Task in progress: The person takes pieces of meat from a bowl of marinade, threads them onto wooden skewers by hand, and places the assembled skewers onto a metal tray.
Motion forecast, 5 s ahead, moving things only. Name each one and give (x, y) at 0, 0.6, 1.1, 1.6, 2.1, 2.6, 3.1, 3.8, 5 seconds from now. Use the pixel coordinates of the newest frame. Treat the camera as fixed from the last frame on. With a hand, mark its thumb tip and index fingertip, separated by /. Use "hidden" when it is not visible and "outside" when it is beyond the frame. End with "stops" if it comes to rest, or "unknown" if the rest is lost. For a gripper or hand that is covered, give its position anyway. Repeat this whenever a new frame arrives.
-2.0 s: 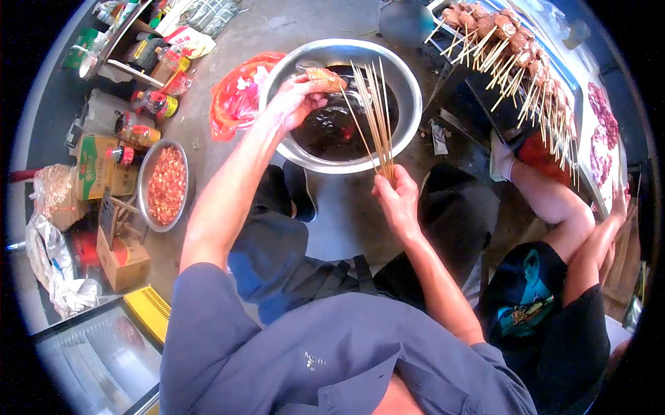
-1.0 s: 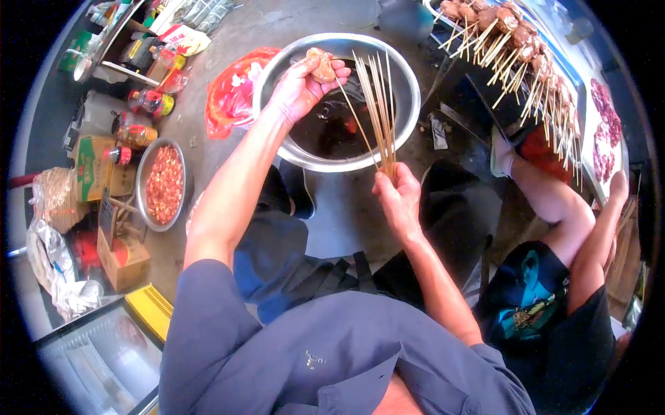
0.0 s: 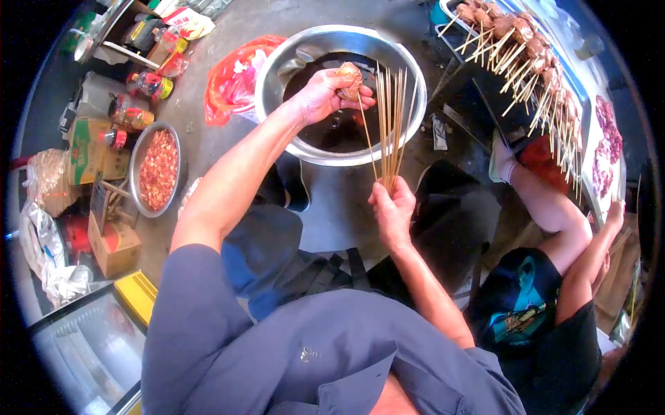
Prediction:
bundle of wooden skewers: (391, 131) (386, 129) (393, 131) (401, 131) (387, 124) (395, 125) (423, 123) (413, 128) (394, 125)
marinated chicken wing: (349, 81) (342, 77) (357, 94) (364, 94) (345, 78) (363, 101) (395, 127) (387, 135) (369, 140)
marinated chicken wing: hidden hidden hidden hidden hidden hidden hidden (362, 104) (354, 72)
left hand: (355, 75)/(362, 79) (345, 67)/(354, 71) (362, 85)/(368, 91) (369, 88)/(375, 97) (349, 63)/(356, 72) (371, 86)/(374, 98) (383, 97)/(387, 105) (361, 97)/(365, 101) (351, 70)/(356, 59)
right hand: (375, 184)/(377, 184) (372, 183)/(373, 185) (376, 186)/(376, 188) (379, 182)/(378, 185) (371, 179)/(371, 182) (374, 180)/(375, 183) (393, 167)/(393, 169) (389, 171)/(388, 173) (375, 177)/(374, 180)

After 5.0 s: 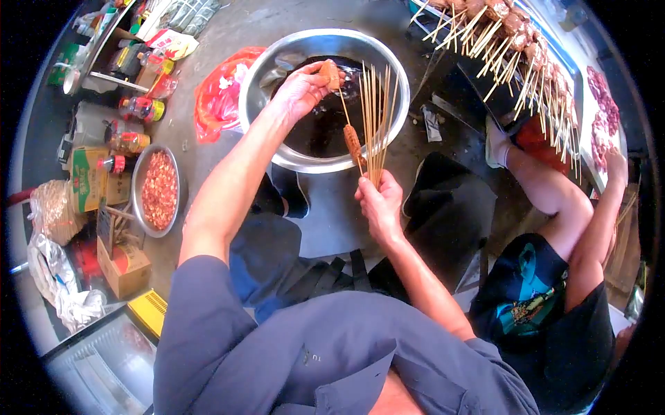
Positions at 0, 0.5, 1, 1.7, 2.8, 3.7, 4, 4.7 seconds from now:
bundle of wooden skewers: (376, 124) (378, 124) (383, 124) (396, 122) (356, 116) (362, 123) stops
marinated chicken wing: (352, 142) (354, 141) (358, 139) (370, 133) (302, 84) (301, 71) (293, 65) (298, 64)
marinated chicken wing: (330, 76) (330, 70) (337, 72) (362, 99) (274, 52) (271, 44) (260, 42) (270, 33)
left hand: (327, 73)/(332, 62) (329, 66)/(334, 59) (339, 74)/(342, 64) (364, 106)/(371, 101) (305, 74)/(311, 76) (298, 57)/(303, 62) (287, 51)/(296, 56) (298, 51)/(304, 58)
right hand: (363, 179)/(362, 182) (364, 178)/(364, 181) (367, 178)/(367, 181) (375, 171)/(376, 176) (364, 174)/(360, 182) stops

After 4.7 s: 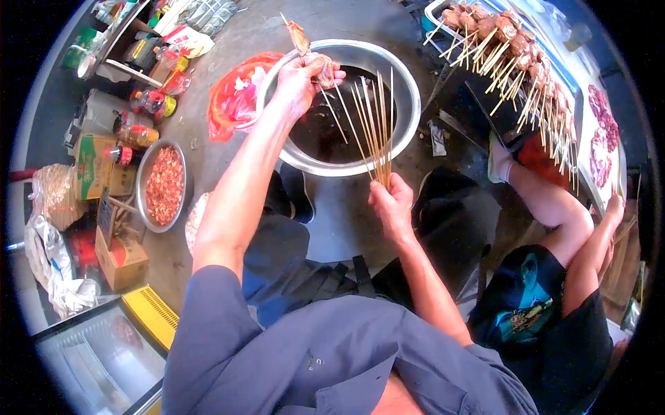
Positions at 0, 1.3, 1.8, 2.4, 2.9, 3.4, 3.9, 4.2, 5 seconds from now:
bundle of wooden skewers: (378, 131) (389, 132) (390, 134) (393, 139) (404, 135) (400, 126) (377, 137) (383, 165) (390, 136)
marinated chicken wing: (321, 71) (342, 100) (346, 106) (360, 125) (371, 137) (363, 101) (565, 42) hidden hidden
marinated chicken wing: (298, 38) (329, 64) (334, 66) (353, 84) (367, 97) (354, 59) (580, 47) hidden hidden
left hand: (322, 58)/(328, 66) (324, 56)/(342, 60) (338, 64)/(346, 70) (362, 87)/(364, 90) (374, 102)/(379, 104) (372, 82)/(371, 79) (568, 66)/(563, 56) (577, 105)/(568, 98) (335, 122)/(332, 101)

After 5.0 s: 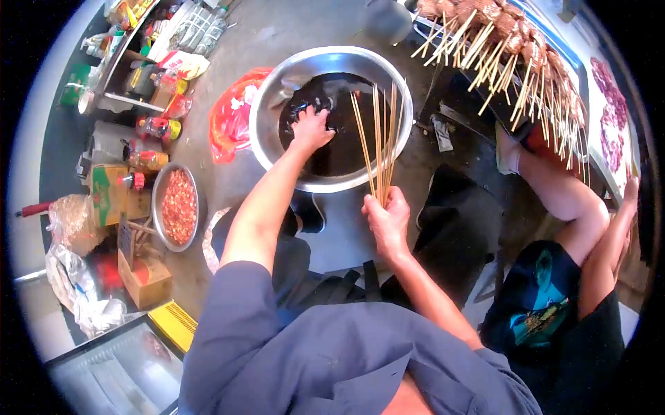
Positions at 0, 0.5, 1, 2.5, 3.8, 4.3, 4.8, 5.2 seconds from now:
bundle of wooden skewers: (379, 145) (377, 147) (371, 148) (367, 148) (369, 148) (376, 151) (402, 141) (402, 141)
marinated chicken wing: hidden (316, 158) (321, 119) (324, 118) (311, 104) (325, 116) (368, 145) (373, 150)
left hand: (330, 133)/(325, 112) (322, 137)/(319, 122) (318, 119)/(320, 107) (316, 105)/(324, 102) (315, 103)/(321, 100) (329, 113)/(334, 113) (370, 148)/(375, 144) (364, 120)/(362, 104)
right hand: (368, 197)/(373, 196) (368, 196)/(370, 202) (365, 200)/(366, 199) (362, 202)/(363, 202) (364, 202)/(364, 203) (367, 205)/(368, 205) (376, 187)/(379, 188) (379, 186)/(381, 188)

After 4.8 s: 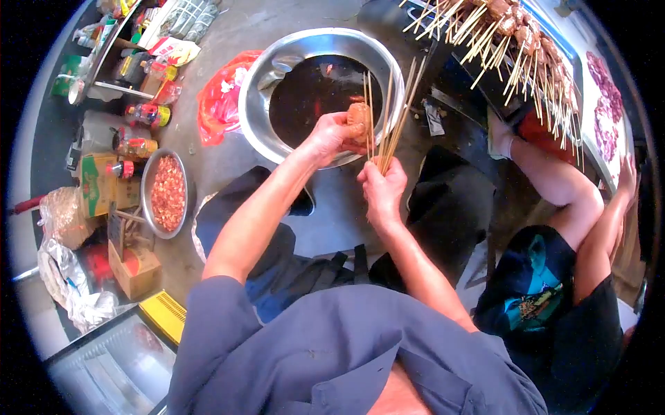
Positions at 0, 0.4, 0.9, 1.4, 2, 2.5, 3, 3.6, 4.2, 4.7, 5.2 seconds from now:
bundle of wooden skewers: (394, 118) (394, 118) (390, 120) (382, 124) (381, 125) (381, 125) (383, 126) (377, 126) (377, 126) (377, 126) (371, 125)
marinated chicken wing: (359, 122) (364, 126) (360, 130) (355, 136) (354, 136) (354, 138) (357, 136) (350, 139) (351, 138) (350, 139) (345, 140)
marinated chicken wing: hidden hidden (336, 92) (319, 96) (309, 106) (319, 98) (329, 89) (321, 90) (329, 84) (325, 88) (324, 89)
left hand: (360, 125)/(366, 121) (355, 99)/(353, 84) (336, 88)/(339, 82) (317, 97)/(323, 85) (309, 98)/(310, 88) (324, 109)/(316, 99) (320, 97)/(322, 90) (317, 89)/(318, 78) (323, 89)/(329, 74) (323, 83)/(331, 79) (321, 85)/(331, 83)
right hand: (367, 164)/(369, 165) (370, 163)/(372, 164) (366, 167)/(368, 167) (361, 170)/(365, 170) (363, 171)/(364, 171) (363, 172)/(364, 171) (363, 171)/(365, 171) (359, 174)/(361, 173) stops

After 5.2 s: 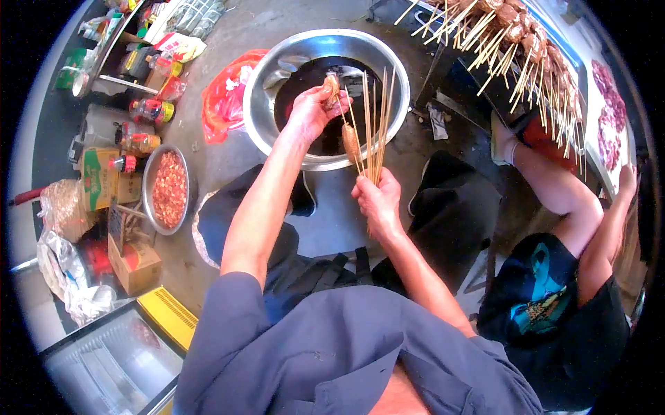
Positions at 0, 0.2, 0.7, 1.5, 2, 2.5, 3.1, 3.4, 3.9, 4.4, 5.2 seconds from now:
bundle of wooden skewers: (376, 128) (379, 128) (383, 124) (367, 90) (351, 115) (351, 117) (361, 120) (361, 114) (372, 125) (381, 113) (353, 115)
marinated chicken wing: (350, 142) (354, 142) (352, 141) (334, 107) (295, 84) (291, 75) (314, 84) (309, 82) (328, 101) (338, 111) (318, 119)
marinated chicken wing: (330, 90) (340, 100) (345, 107) (312, 79) (269, 69) (264, 59) (288, 65) (281, 57) (307, 73) (320, 79) (288, 81)
left hand: (328, 86)/(337, 85) (336, 96)/(344, 94) (346, 109)/(349, 105) (332, 100)/(337, 98) (292, 77)/(299, 71) (288, 67)/(296, 64) (313, 80)/(318, 78) (309, 78)/(313, 73) (331, 97)/(333, 94) (327, 88)/(341, 95) (286, 76)/(301, 77)
right hand: (360, 178)/(361, 178) (364, 176)/(365, 177) (362, 173)/(364, 173) (351, 148)/(350, 151) (353, 171)/(351, 176) (352, 173)/(350, 176) (353, 172)/(351, 175) (356, 170)/(356, 171) (359, 178)/(360, 179) (361, 168)/(362, 168) (350, 172)/(350, 170)

